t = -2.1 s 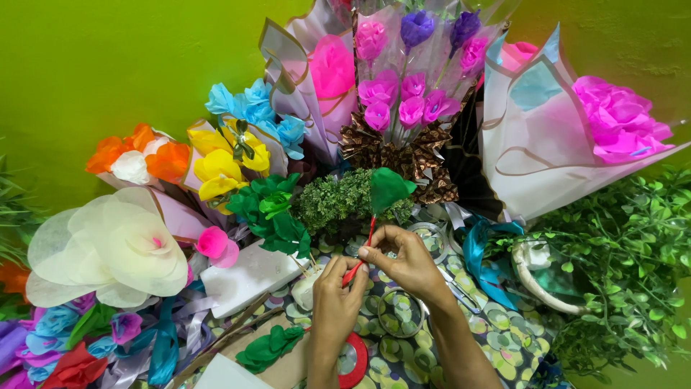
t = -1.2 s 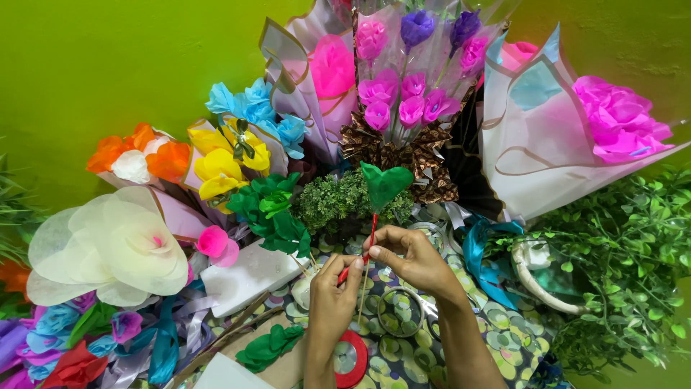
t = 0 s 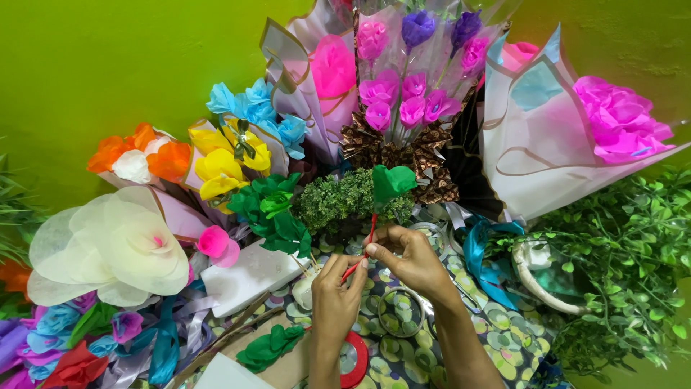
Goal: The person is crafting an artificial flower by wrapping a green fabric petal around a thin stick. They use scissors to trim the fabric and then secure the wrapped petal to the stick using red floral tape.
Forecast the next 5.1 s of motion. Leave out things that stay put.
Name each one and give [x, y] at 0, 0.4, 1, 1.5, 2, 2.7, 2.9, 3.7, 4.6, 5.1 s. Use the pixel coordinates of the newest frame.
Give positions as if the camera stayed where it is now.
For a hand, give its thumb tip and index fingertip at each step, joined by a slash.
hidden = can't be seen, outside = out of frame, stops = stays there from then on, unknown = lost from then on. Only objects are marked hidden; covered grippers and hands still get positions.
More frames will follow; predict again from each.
green fabric flower on a thin stick: [376, 213] [375, 212] [376, 212] [376, 209] [378, 207] [371, 208] [375, 203] [391, 209] [385, 206] [380, 207]

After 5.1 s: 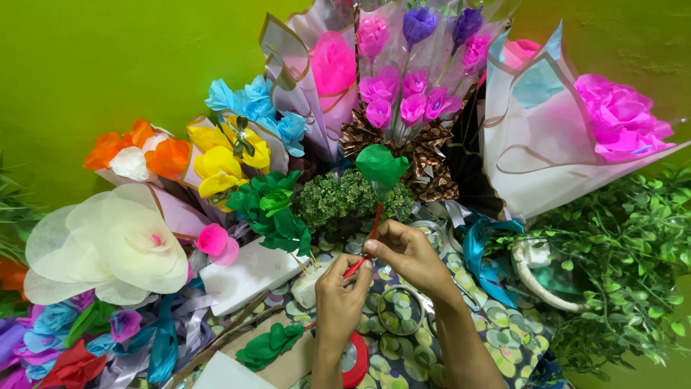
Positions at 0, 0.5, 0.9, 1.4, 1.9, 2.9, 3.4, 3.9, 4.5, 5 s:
left hand: [367, 263]/[367, 274] [359, 260]/[366, 264] [361, 261]/[369, 260] [368, 263]/[369, 270] [361, 260]/[368, 264] [359, 262]/[363, 269] [363, 263]/[368, 266] [365, 264]/[370, 268] [358, 262]/[366, 264] [359, 262]/[366, 264]

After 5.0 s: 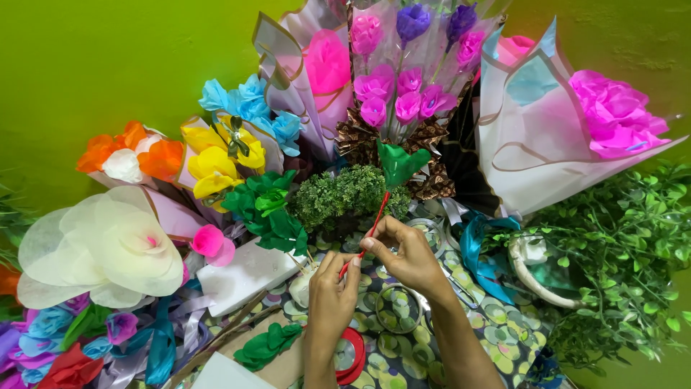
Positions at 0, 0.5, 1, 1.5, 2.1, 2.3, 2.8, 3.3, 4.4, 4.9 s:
green fabric flower on a thin stick: [385, 198] [385, 198] [377, 196] [378, 191] [387, 192] [385, 191] [378, 188] [376, 184] [381, 182] [381, 178]

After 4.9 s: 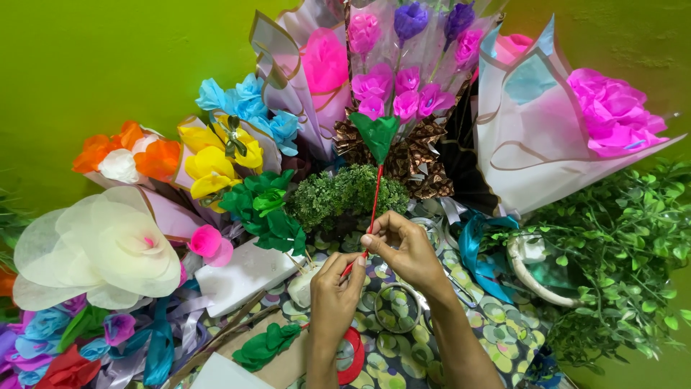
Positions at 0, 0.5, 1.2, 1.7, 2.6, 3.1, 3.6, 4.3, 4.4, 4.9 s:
right hand: [362, 238]/[370, 239] [360, 252]/[353, 241] [358, 243]/[361, 242] [360, 250]/[355, 238] [357, 245]/[363, 248] [365, 246]/[353, 234] [362, 243]/[360, 241] [359, 241]/[365, 242] [358, 241]/[366, 241] [360, 250]/[357, 247]

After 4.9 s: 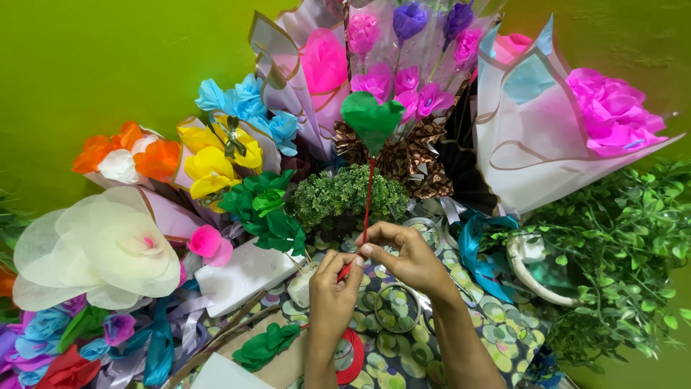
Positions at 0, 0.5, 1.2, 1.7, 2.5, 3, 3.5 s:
green fabric flower on a thin stick: [371, 171] [370, 167] [369, 165] [387, 165] [374, 162] [373, 161] [365, 156]

